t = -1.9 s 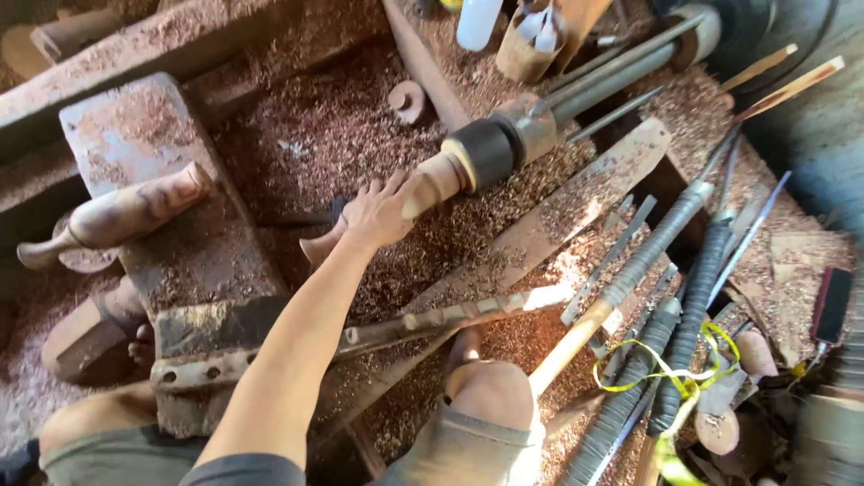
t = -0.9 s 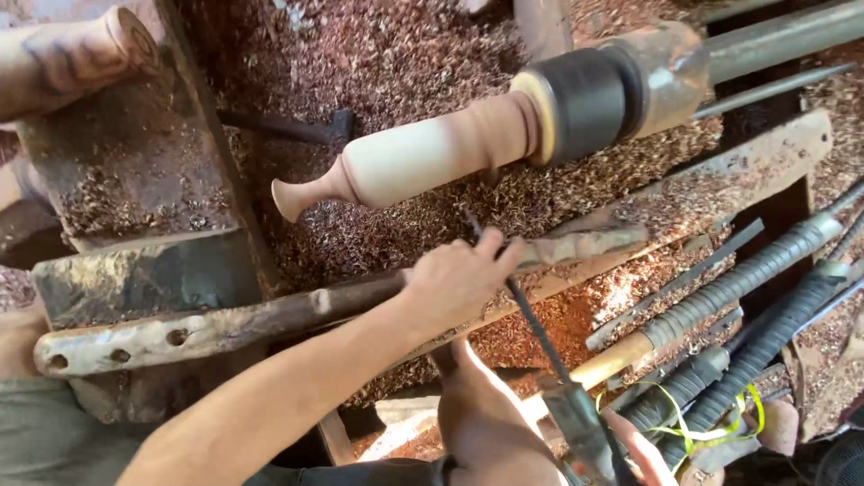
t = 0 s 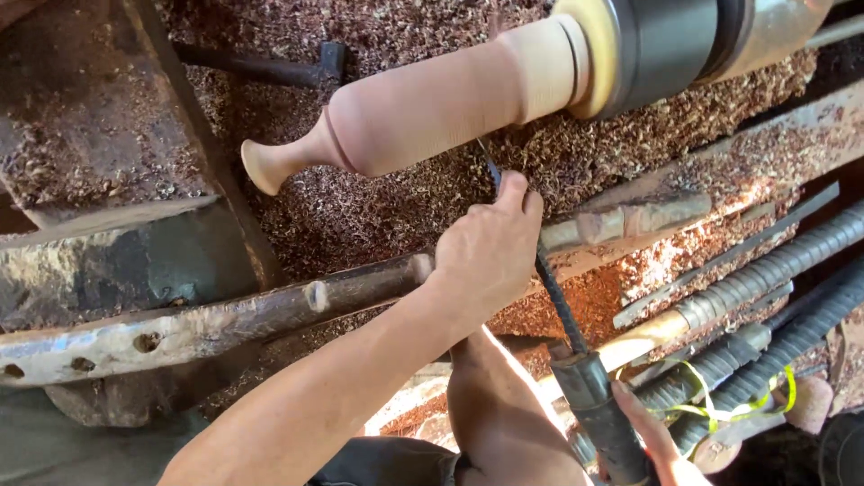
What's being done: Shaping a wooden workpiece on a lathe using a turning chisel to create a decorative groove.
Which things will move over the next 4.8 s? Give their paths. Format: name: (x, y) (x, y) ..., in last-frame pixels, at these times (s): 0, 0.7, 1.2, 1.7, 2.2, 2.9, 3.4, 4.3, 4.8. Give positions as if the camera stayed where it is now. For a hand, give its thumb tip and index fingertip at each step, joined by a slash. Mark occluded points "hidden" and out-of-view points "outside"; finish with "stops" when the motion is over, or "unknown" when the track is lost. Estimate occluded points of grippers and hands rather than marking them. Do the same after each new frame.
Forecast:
turning chisel with black wrapped handle: (572, 335) (547, 344) (564, 334) (579, 322) (559, 334) (572, 330) (553, 333) (540, 338) (535, 338)
left hand: (509, 238)/(524, 206) (505, 248)/(535, 208) (508, 242)/(523, 209) (509, 250)/(521, 207) (523, 224)/(519, 214) (510, 243)/(527, 206) (541, 226)/(523, 216) (511, 246)/(534, 209) (512, 243)/(542, 206)
right hand: (604, 475)/(620, 389) outside/(581, 401) (594, 480)/(607, 392) (617, 457)/(629, 380) outside/(598, 399) outside/(616, 385) outside/(581, 393) outside/(560, 390) (499, 485)/(545, 388)

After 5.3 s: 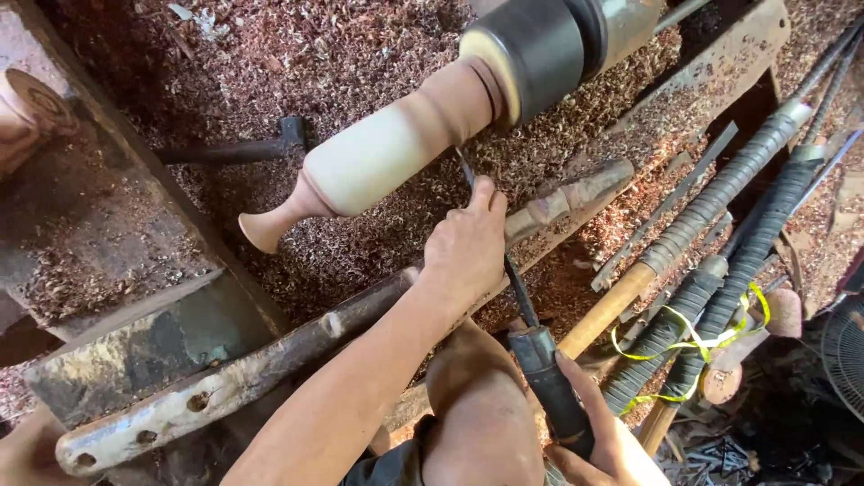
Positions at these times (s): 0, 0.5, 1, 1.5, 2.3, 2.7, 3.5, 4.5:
right hand: (547, 445)/(551, 351) (555, 442)/(557, 351) (532, 445)/(548, 354) (560, 441)/(562, 348) (564, 436)/(562, 347) (538, 439)/(548, 349) stops

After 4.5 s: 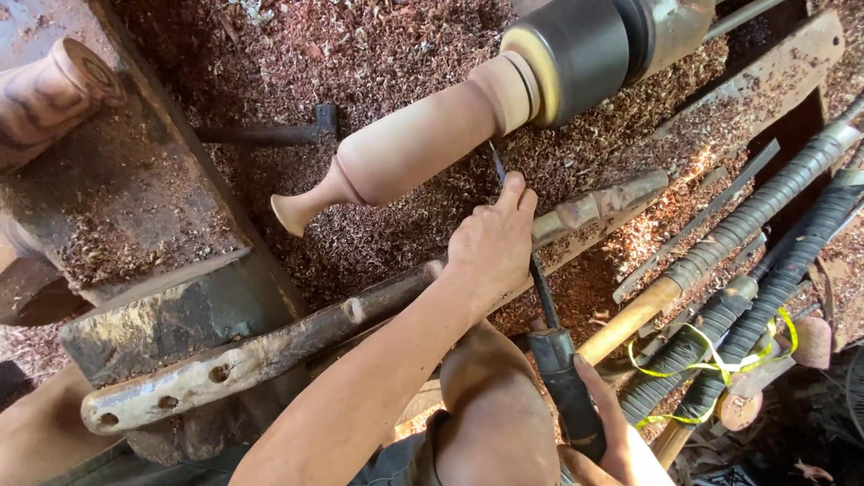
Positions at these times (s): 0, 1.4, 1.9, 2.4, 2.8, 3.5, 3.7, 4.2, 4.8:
turning chisel with black wrapped handle: (549, 313) hidden hidden (575, 334) (538, 322) (537, 316) (542, 313) (532, 314) (543, 312)
long wooden tool rest bar with holes: (374, 301) (385, 292) (385, 292) (357, 300) (339, 313) (334, 300) (336, 298) (328, 304) (338, 301)
left hand: (507, 239)/(522, 205) (482, 150)/(457, 79) (414, 200)/(390, 110) (510, 235)/(585, 194) (511, 240)/(515, 210) (515, 243)/(517, 204) stops

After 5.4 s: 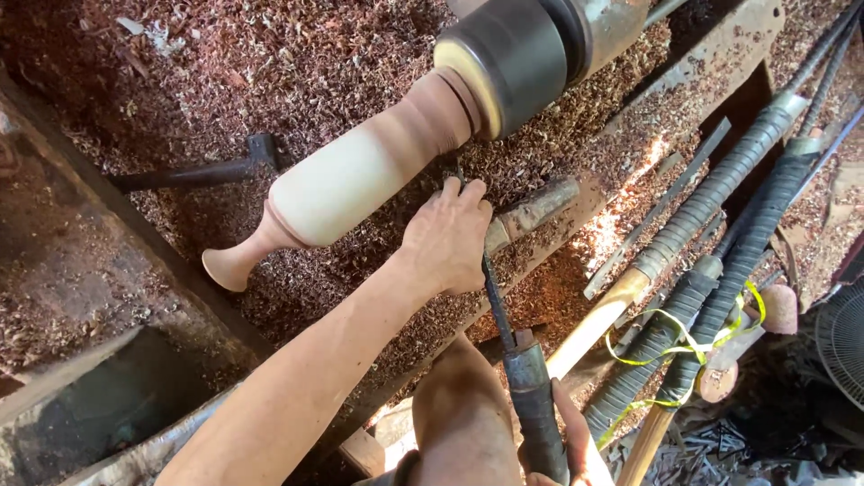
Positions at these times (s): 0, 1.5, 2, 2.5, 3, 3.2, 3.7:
turning chisel with black wrapped handle: (506, 335) (510, 332) (512, 329) (522, 325) (525, 327) (517, 328) (511, 334)
long wooden tool rest bar with holes: (297, 354) (297, 354) (300, 352) (312, 345) (311, 345) (308, 345) (301, 357)
right hand: (528, 473)/(557, 381) (537, 463)/(557, 372) (541, 459)/(560, 368) (565, 453)/(577, 358) (567, 457)/(579, 361) (553, 458)/(568, 365) (528, 465)/(553, 372)

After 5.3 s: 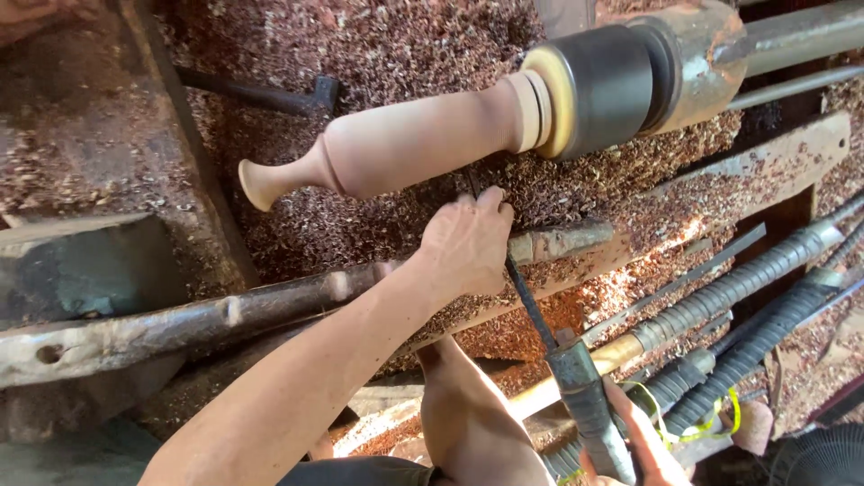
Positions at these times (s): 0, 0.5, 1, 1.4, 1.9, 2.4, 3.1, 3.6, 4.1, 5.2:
turning chisel with black wrapped handle: (547, 335) (546, 352) (546, 367) (529, 349) (525, 347) (528, 341) (509, 347) (497, 349) (524, 339) (519, 338)
long wooden tool rest bar with holes: (294, 297) (242, 325) (242, 325) (282, 312) (290, 310) (293, 308) (290, 305) (288, 308) stops
left hand: (491, 275)/(499, 220) (439, 159)/(488, 94) (459, 312)/(503, 222) (478, 266)/(482, 243) (477, 266)/(486, 236) (477, 258)/(484, 238) (476, 271)/(494, 237) (475, 279)/(496, 241) (475, 260)/(485, 236) (476, 265)/(489, 239)

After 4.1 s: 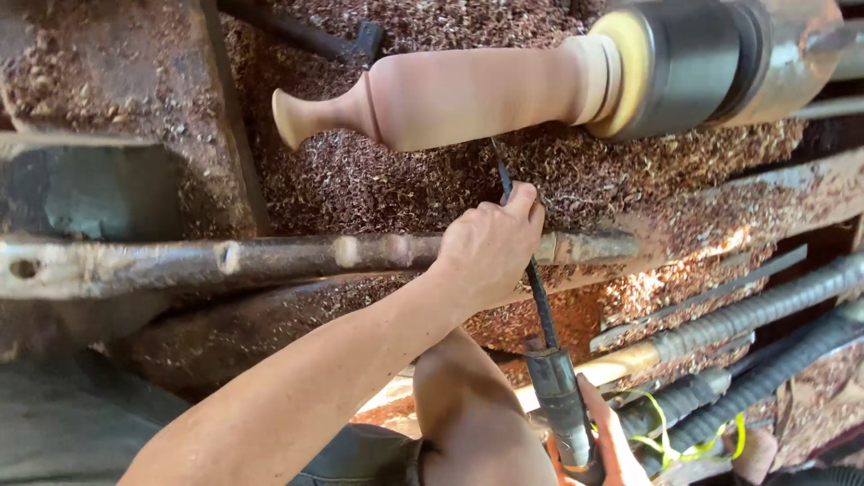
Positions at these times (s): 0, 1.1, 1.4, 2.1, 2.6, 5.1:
turning chisel with black wrapped handle: (548, 329) (539, 329) (527, 330) (543, 334) (543, 331) hidden
long wooden tool rest bar with holes: (305, 255) (302, 254) (303, 253) (327, 254) (328, 251) (327, 242)
left hand: (509, 238)/(523, 214) (509, 244)/(527, 218) (508, 250)/(533, 217) (512, 258)/(540, 223) (517, 249)/(543, 216) (531, 238)/(539, 221)
right hand: (550, 452)/(578, 378) (526, 470)/(568, 389) (493, 467)/(550, 390) (534, 477)/(543, 373) (539, 476)/(562, 383) unknown

